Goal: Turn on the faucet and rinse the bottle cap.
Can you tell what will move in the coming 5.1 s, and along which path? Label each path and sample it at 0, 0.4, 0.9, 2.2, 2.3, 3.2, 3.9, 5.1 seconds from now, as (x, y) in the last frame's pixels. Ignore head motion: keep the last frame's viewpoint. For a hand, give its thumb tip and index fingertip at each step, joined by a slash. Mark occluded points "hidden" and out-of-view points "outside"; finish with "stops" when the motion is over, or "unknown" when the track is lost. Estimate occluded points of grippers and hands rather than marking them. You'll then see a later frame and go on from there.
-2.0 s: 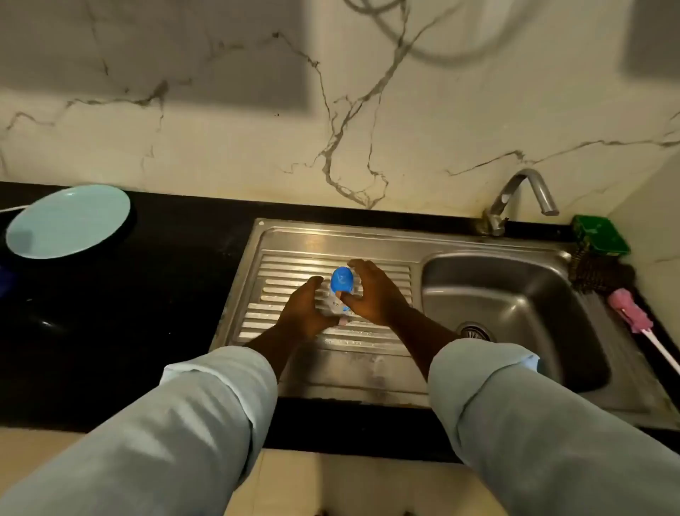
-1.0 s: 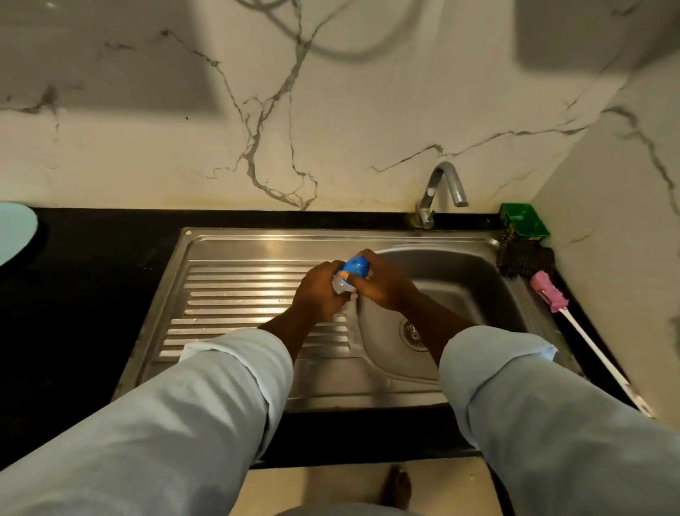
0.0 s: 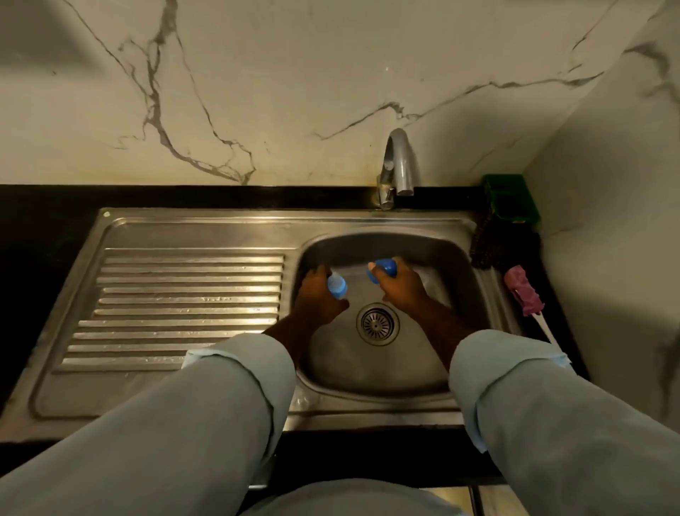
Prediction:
blue bottle cap: (384, 269) (372, 302) (376, 309) (402, 242) (400, 242) (374, 253) (388, 254) (390, 249)
small clear baby bottle with light blue collar: (336, 285) (337, 315) (339, 325) stops
left hand: (348, 306)/(330, 277) (339, 328)/(333, 305) (344, 345)/(336, 304) (389, 198)/(380, 195) (388, 196)/(381, 195) (378, 236)/(382, 254) (377, 246)/(388, 258) (372, 198)/(379, 207)
right hand: (369, 264)/(379, 269) (361, 309)/(372, 300) (368, 318)/(377, 304) (389, 253)/(407, 228) (387, 253)/(402, 230) (381, 238)/(375, 241) (378, 260)/(380, 244) (378, 263)/(387, 244)

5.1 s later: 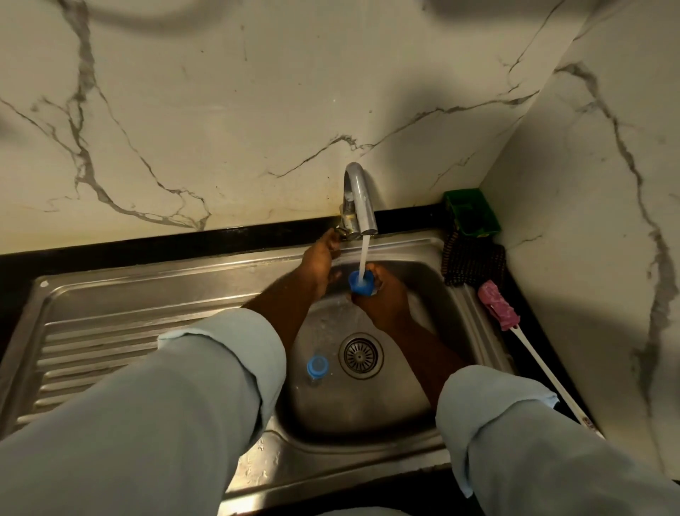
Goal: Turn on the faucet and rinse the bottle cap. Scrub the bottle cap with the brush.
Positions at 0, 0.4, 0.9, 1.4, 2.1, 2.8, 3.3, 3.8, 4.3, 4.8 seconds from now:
blue bottle cap: (362, 283) (363, 278) (361, 275) (363, 276) (351, 291) (372, 284) (424, 294) (396, 285) (359, 290) (359, 274)
pink sponge brush with white handle: (513, 326) (513, 326) (513, 326) (513, 326) (513, 326) (513, 326) (496, 302) (452, 285) (381, 303) (384, 289)
left hand: (336, 234)/(345, 240) (338, 235)/(346, 224) (350, 227)/(356, 228) (351, 273)/(367, 282) (351, 275)/(367, 283) (385, 297)/(372, 282) (429, 283)/(428, 300) (400, 274)/(402, 292) (363, 268)/(367, 294) (358, 265)/(361, 275)
right hand: (352, 299)/(359, 277) (349, 292)/(359, 271) (346, 286)/(361, 264) (357, 288)/(356, 280) (356, 272)/(353, 280) (391, 307)/(397, 296) (488, 316)/(509, 298) (454, 297)/(456, 276) (377, 307)/(371, 285) (373, 293)/(376, 285)

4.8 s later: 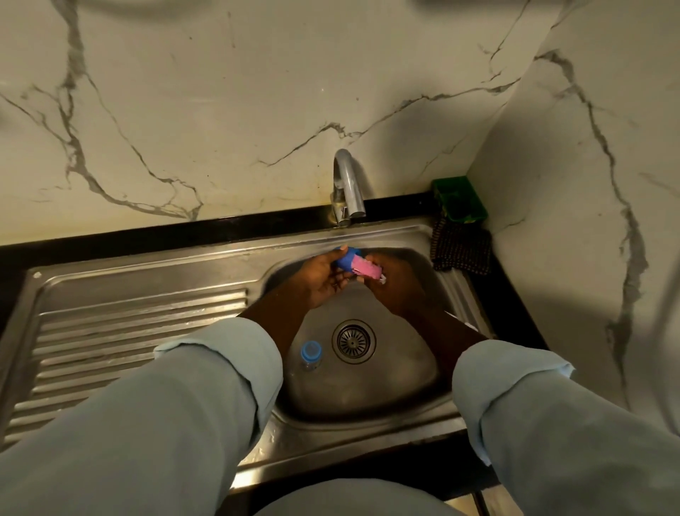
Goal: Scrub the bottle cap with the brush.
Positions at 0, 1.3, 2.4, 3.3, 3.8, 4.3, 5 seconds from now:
blue bottle cap: (350, 259) (334, 256) (331, 263) (317, 264) (314, 264) (324, 259) (337, 279)
pink sponge brush with white handle: (374, 272) (349, 258) (343, 268) (337, 256) (336, 269) (350, 273) (348, 261)
left hand: (348, 250)/(352, 260) (336, 245)/(333, 250) (332, 252)/(331, 257) (306, 253)/(318, 257) (315, 248)/(330, 255) (320, 246)/(319, 250) (333, 272)/(336, 270)
right hand: (364, 277)/(366, 269) (350, 267)/(355, 243) (342, 272)/(343, 249) (346, 268)/(346, 247) (332, 274)/(335, 251) (341, 273)/(345, 253) (338, 261)/(338, 264)

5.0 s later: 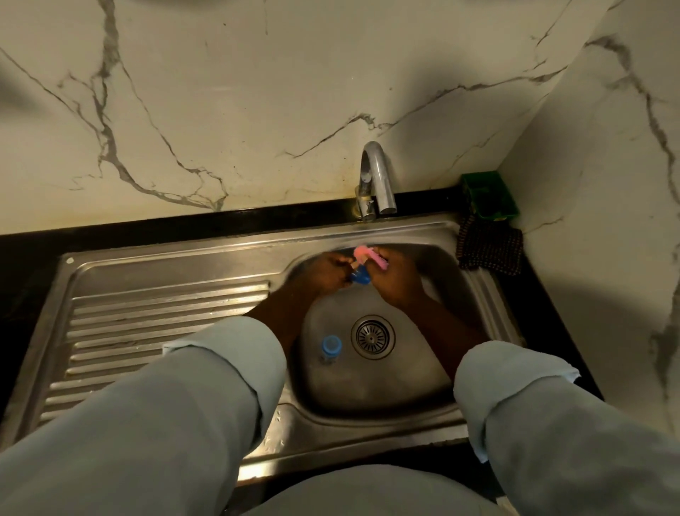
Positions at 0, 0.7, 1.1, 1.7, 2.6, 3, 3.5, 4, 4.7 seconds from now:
blue bottle cap: (360, 275) (354, 251) (354, 251) (350, 262) (349, 253) (342, 254) (347, 266) stops
pink sponge brush with white handle: (374, 257) (386, 253) (384, 252) (367, 257) (363, 278) (365, 259) (374, 259) (367, 253) (357, 280)
left hand: (357, 268)/(359, 266) (342, 246)/(348, 254) (343, 245)/(346, 248) (348, 252)/(354, 255) (342, 256)/(346, 256) (346, 260)/(344, 260) (339, 265)/(345, 266) (353, 263)/(355, 262) (355, 245)/(356, 264)
right hand: (363, 257)/(362, 259) (380, 253)/(377, 248) (380, 250)/(378, 247) (359, 257)/(361, 245) (359, 262)/(353, 277) (360, 257)/(359, 257) (368, 256)/(369, 256) (361, 251)/(357, 252) (359, 284)/(349, 271)

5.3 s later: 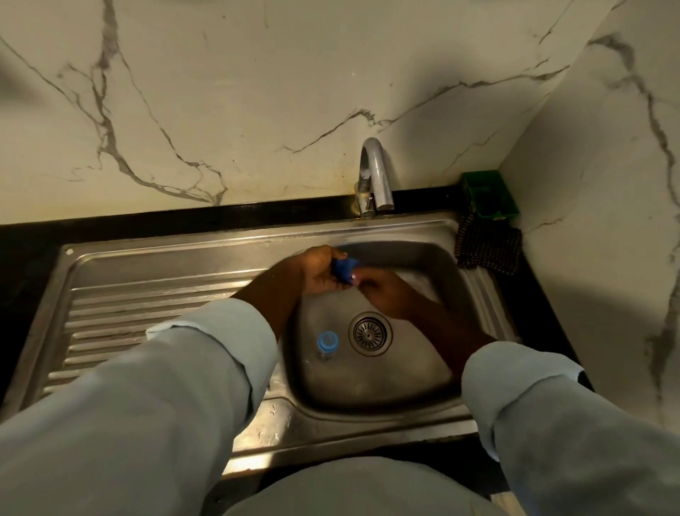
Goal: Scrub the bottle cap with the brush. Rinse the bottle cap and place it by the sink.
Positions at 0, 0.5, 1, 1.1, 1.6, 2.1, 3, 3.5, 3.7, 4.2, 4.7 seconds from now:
blue bottle cap: (344, 269) (362, 247) (358, 254) (359, 255) (355, 255) (359, 255) (450, 272) (411, 259) (380, 252) (335, 246) (354, 250)
pink sponge brush with white handle: (355, 280) (372, 273) (370, 263) (369, 267) (366, 263) (396, 274) (521, 271) (524, 292) stops
left hand: (348, 254)/(352, 262) (364, 241)/(364, 240) (359, 243)/(357, 249) (356, 250)/(358, 248) (355, 248)/(355, 246) (357, 247)/(354, 249) (450, 261)/(449, 262) (409, 246)/(406, 251) (377, 239)/(377, 245) (328, 233)/(334, 245) (347, 236)/(348, 248)
right hand: (355, 275)/(348, 275) (370, 256)/(364, 257) (370, 266)/(368, 262) (368, 265)/(363, 270) (361, 265)/(357, 272) (385, 261)/(381, 270) (509, 284)/(521, 276) (470, 270)/(491, 242) (427, 254)/(433, 237) (375, 210)/(368, 214) (350, 200)/(357, 213)

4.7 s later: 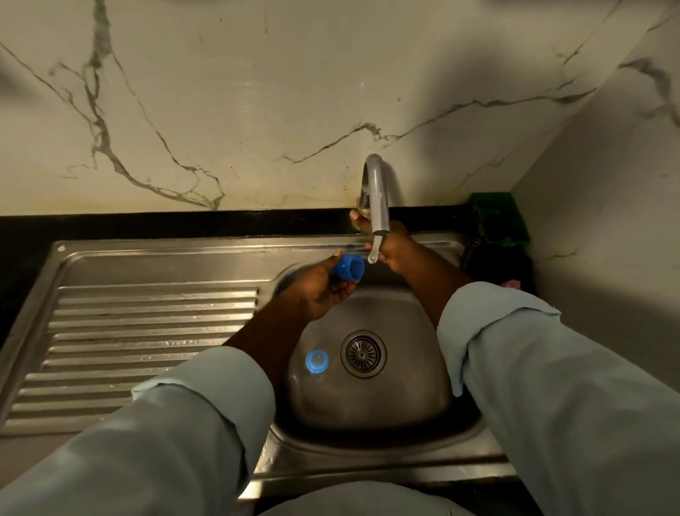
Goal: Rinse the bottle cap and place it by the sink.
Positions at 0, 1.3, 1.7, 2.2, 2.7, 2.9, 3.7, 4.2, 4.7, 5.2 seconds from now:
blue bottle cap: (350, 268) (368, 280) (366, 282) (366, 299) (366, 283) (366, 284) (370, 277) (371, 278) (369, 310) (303, 294)
left hand: (342, 254)/(345, 265) (345, 287)/(361, 282) (356, 274)/(360, 274) (346, 278)/(354, 284) (351, 259)/(357, 258) (350, 247)/(358, 240) (361, 238)/(372, 236) (343, 248)/(344, 259) (326, 280)/(331, 298) (258, 288)/(266, 299)
right hand: (349, 216)/(357, 229) (354, 292)/(362, 274) (355, 288)/(360, 272) (361, 284)/(361, 290) (353, 290)/(359, 278) (354, 296)/(360, 275) (357, 289)/(367, 268) (354, 289)/(364, 272) (371, 297)/(358, 317) (289, 305)/(306, 286)

